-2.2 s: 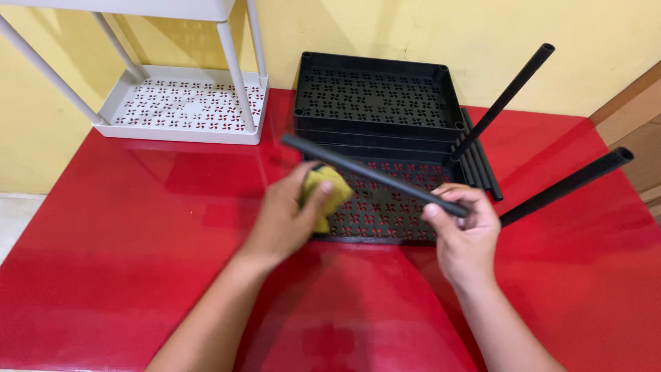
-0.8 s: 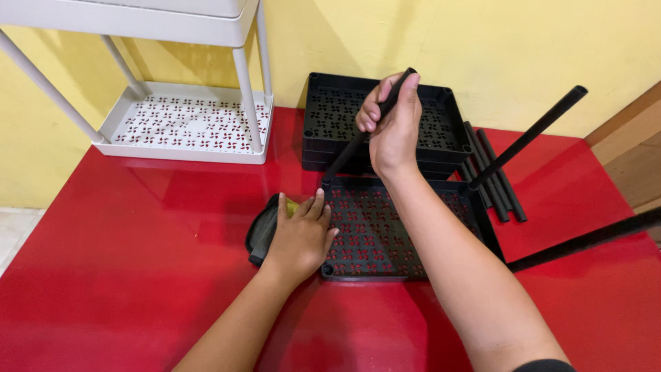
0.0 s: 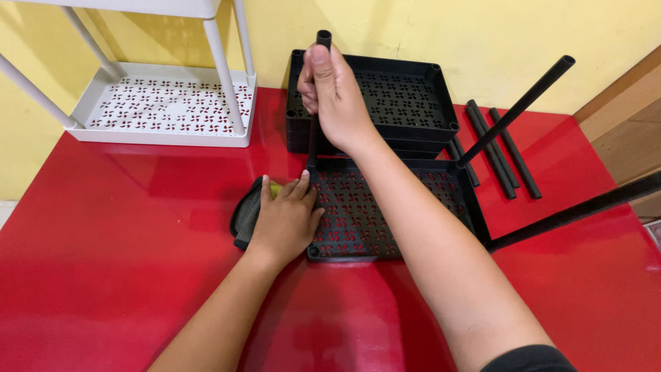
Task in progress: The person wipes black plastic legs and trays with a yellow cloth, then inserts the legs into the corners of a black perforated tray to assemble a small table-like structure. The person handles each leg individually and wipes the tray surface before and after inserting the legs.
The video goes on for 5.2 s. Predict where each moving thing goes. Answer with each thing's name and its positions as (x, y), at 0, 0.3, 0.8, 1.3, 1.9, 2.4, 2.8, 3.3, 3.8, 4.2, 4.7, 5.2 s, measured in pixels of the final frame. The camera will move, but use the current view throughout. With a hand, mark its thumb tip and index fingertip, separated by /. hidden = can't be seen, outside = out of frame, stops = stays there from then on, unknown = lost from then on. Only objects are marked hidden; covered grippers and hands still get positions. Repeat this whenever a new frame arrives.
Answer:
black plastic leg: (318, 99) (313, 98) (314, 95) (310, 94) (292, 90) (293, 90) (297, 88) (308, 99) (300, 89) (299, 102) (296, 96) (297, 92)
black plastic leg: (515, 153) (515, 153) (515, 153) (545, 150) (482, 141) (472, 143) stops
black plastic leg: (495, 145) (495, 145) (495, 145) (495, 145) (486, 138) (469, 143) (463, 144) stops
black plastic leg: (491, 155) (491, 155) (491, 155) (491, 155) (491, 155) (466, 148) (457, 154) stops
black perforated tray: (393, 210) (393, 210) (393, 210) (395, 206) (381, 204) (377, 205) (379, 203) (377, 204) (378, 202) (384, 209) (379, 207) (376, 206)
left hand: (321, 212)/(311, 190) (316, 161)/(296, 131) (313, 151)/(307, 140) (315, 156)/(310, 140) (303, 155)/(298, 139) (302, 155)/(298, 139) (306, 147)/(302, 136) (309, 144)/(304, 134) (306, 139)/(294, 128) (316, 120)/(294, 96) (308, 64)/(304, 73) (313, 63)/(307, 81)
right hand: (321, 52)/(309, 76) (310, 67)/(302, 87) (547, 203)/(570, 158) (539, 182)/(561, 162) (475, 187)/(476, 166) (460, 182)/(468, 153) (474, 184)/(484, 150) (469, 248)/(452, 223) (467, 242)/(461, 236) (504, 250)/(543, 243) (411, 260)/(405, 245) (409, 259)/(404, 245)

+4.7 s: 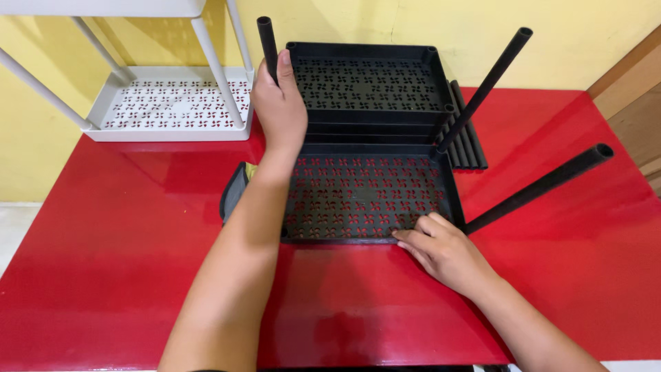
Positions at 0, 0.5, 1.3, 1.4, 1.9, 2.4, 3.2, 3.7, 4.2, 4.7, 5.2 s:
yellow cloth with dark edging: (238, 192) (238, 192) (239, 215) (238, 214) (265, 214) (327, 204) (333, 208) (333, 206) (323, 182) (304, 176) (251, 158)
black plastic leg: (470, 125) (470, 125) (470, 125) (470, 125) (470, 125) (470, 125) (491, 137) (501, 129) outside (397, 98) (335, 177)
left hand: (284, 52)/(286, 62) (292, 51)/(290, 69) (246, 197)/(247, 183) (239, 192)/(237, 177) (258, 164)/(249, 153) (323, 167)/(317, 154) (335, 190)/(323, 167) (335, 187)/(324, 166) (320, 174)/(300, 154) (291, 162)/(286, 158) (257, 156)/(244, 128)
right hand: (401, 247)/(394, 233) (399, 247)/(393, 233) (432, 242)/(434, 235) (448, 240)/(456, 238) (502, 208)/(513, 197) (480, 192)/(490, 169) (511, 179)/(515, 173) (521, 176)/(525, 170) (618, 193)/(646, 167) (418, 194)/(410, 179) (387, 211)/(378, 196)

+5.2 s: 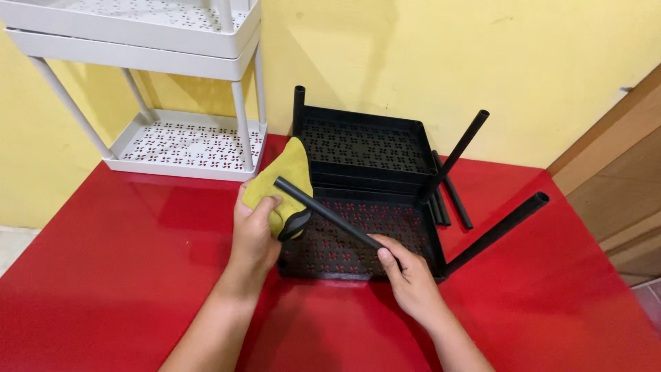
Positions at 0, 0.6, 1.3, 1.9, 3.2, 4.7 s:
yellow cloth with dark edging: (283, 190) (313, 199) (269, 164) (297, 189) (314, 200) (320, 228)
black plastic leg: (337, 220) (332, 217) (332, 225) (342, 219) (338, 227) (327, 233)
left hand: (277, 194)/(269, 172) (291, 199)/(302, 182) (285, 201)/(284, 158) (309, 214)/(311, 192) (311, 216)/(314, 192) (310, 204)/(324, 193)
right hand: (381, 249)/(374, 238) (377, 245)/(378, 231) (370, 265)/(370, 241) (378, 259)/(377, 240) (374, 263)/(372, 240) (370, 264)/(369, 250)

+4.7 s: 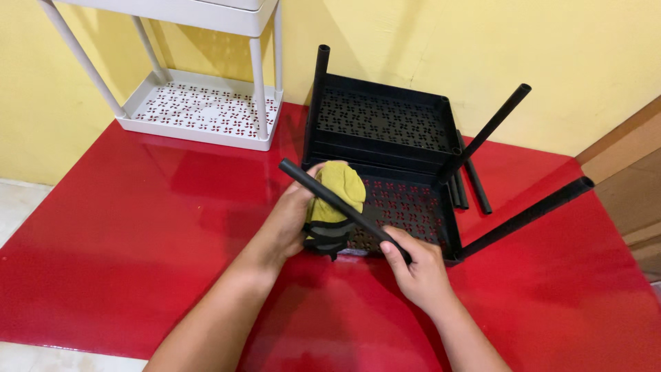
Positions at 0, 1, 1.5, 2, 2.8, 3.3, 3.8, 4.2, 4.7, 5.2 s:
yellow cloth with dark edging: (335, 205) (342, 192) (361, 189) (331, 185) (336, 186) (359, 200) (336, 180) (356, 199) (353, 195) (371, 216)
black plastic leg: (346, 210) (362, 196) (366, 188) (348, 199) (352, 198) (357, 188) (345, 190) (352, 187) (350, 191) (358, 186)
left hand: (326, 178)/(341, 168) (329, 174)/(333, 149) (350, 200)/(351, 161) (322, 176)/(320, 156) (324, 178)/(327, 158) (351, 196)/(357, 174) (329, 176)/(332, 156) (345, 189)/(352, 171) (350, 193)/(354, 172) (367, 210)/(374, 193)
right hand: (384, 245)/(384, 230) (392, 237)/(392, 221) (392, 236)/(386, 225) (379, 242)/(384, 222) (382, 241)/(379, 224) (389, 237)/(375, 235) (379, 240)/(375, 217) (386, 241)/(377, 216) (378, 245)/(373, 223) (396, 232)/(392, 233)

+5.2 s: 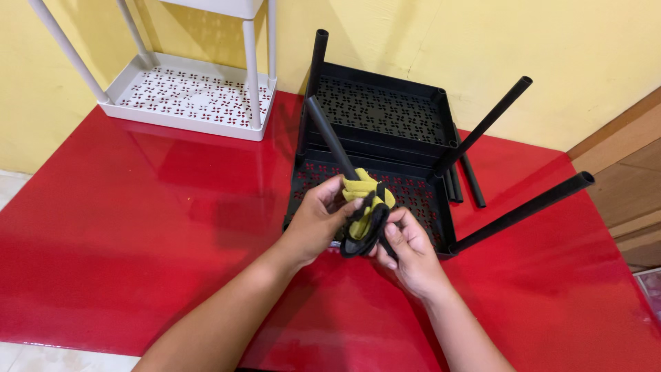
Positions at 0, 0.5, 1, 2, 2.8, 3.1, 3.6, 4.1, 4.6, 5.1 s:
yellow cloth with dark edging: (366, 209) (375, 218) (393, 227) (397, 227) (408, 223) (421, 219) (405, 230) (398, 242) (390, 230) (408, 200)
black plastic leg: (352, 178) (351, 193) (337, 183) (383, 208) (384, 203) (386, 200) (371, 223) (359, 240) (350, 201) (371, 192)
left hand: (361, 202)/(368, 184) (368, 219)/(365, 188) (331, 174)/(340, 163) (374, 217)/(369, 208) (360, 202)/(363, 194) (353, 197)/(362, 192) (364, 236)/(371, 237) (341, 253)/(347, 260) (339, 181)/(346, 179) (358, 195)/(362, 188)
right hand: (390, 225)/(386, 225) (362, 252)/(394, 197) (416, 234)/(410, 206) (388, 233)/(393, 216) (398, 228)/(402, 213) (408, 221)/(418, 206) (397, 237)/(401, 209) (380, 247)/(376, 232) (387, 242)/(385, 211) (402, 203)/(405, 188)

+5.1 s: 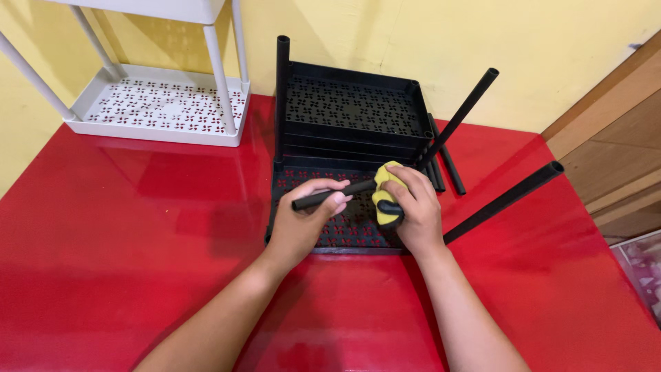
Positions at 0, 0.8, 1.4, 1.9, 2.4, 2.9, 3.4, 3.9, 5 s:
yellow cloth with dark edging: (388, 195) (376, 230) (378, 238) (366, 233) (392, 213) (429, 210) (426, 209) (428, 221) (462, 205)
black plastic leg: (351, 190) (344, 191) (339, 200) (333, 196) (330, 187) (349, 193) (356, 198) (319, 178) (268, 162)
left hand: (338, 194)/(343, 186) (329, 186)/(332, 174) (338, 200)/(339, 185) (332, 189)/(325, 182) (313, 175)/(309, 165) (330, 189)/(313, 190) (342, 205)/(329, 196) (305, 180)/(292, 166) (257, 149)/(286, 151)
right hand: (383, 199)/(384, 183) (374, 228)/(371, 199) (365, 242)/(361, 209) (358, 242)/(354, 205) (398, 208)/(394, 187) (456, 202)/(438, 178) (442, 191)/(417, 191) (417, 217)/(442, 210) (506, 183)/(481, 185)

